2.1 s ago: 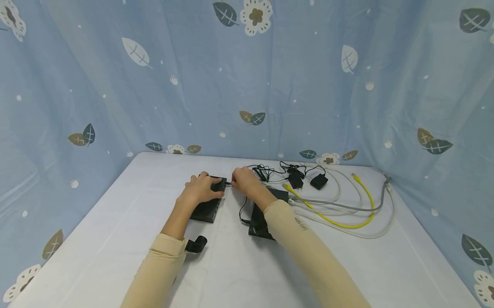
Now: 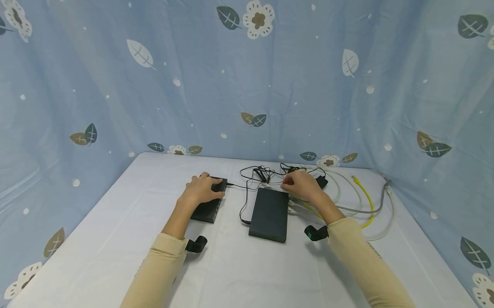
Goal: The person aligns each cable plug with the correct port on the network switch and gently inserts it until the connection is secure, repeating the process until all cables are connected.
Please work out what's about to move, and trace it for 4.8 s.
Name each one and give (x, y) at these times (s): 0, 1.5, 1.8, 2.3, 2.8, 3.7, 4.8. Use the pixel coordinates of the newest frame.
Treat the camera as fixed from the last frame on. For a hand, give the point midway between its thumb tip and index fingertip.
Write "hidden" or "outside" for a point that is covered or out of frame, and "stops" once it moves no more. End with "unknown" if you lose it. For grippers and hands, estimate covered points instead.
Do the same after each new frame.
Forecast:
white ethernet cable: (336, 199) (330, 203) (329, 202) (331, 201) (333, 198) (322, 193) (313, 199)
right hand: (281, 188) (271, 189) (272, 189) (274, 186) (274, 177) (261, 174) (256, 177)

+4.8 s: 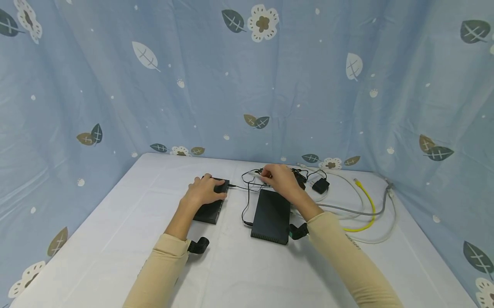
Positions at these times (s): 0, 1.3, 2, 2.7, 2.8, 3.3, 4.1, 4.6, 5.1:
white ethernet cable: (318, 201) (314, 201) (299, 200) (293, 199) stops
right hand: (259, 179) (251, 187) (241, 190) (237, 193) (237, 194) (238, 195) stops

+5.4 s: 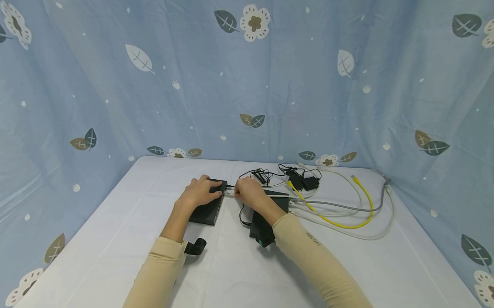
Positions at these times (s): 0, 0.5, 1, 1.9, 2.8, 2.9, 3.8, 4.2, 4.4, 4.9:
right hand: (232, 196) (232, 196) (232, 196) (231, 195) (231, 197) (232, 197) (231, 195) (230, 196) (231, 195) (248, 190)

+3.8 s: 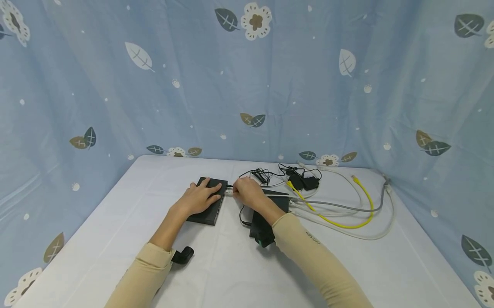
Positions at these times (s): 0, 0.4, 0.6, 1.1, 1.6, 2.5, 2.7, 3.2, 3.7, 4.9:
yellow ethernet cable: (350, 227) (350, 227) (350, 227) (350, 227) (350, 227) (350, 227) (350, 227) (357, 227) (356, 226) (337, 207)
right hand: (231, 195) (231, 196) (231, 195) (249, 189) (273, 190) (295, 194) (296, 195) (295, 195) (294, 194) (278, 179)

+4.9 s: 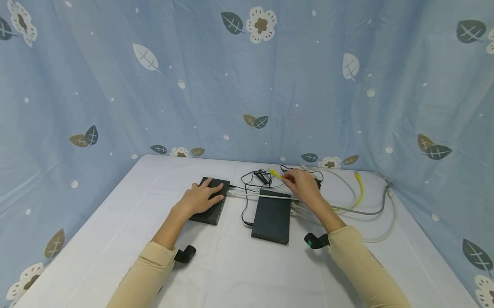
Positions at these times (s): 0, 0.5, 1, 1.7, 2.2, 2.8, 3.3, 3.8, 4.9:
yellow ethernet cable: (340, 209) (331, 204) (326, 204) (324, 203) (321, 204) (313, 203) (308, 205) (303, 206) (297, 206)
right hand: (280, 181) (272, 179) (268, 183) (266, 186) (263, 189) (257, 194) (252, 197) (247, 202) (241, 205)

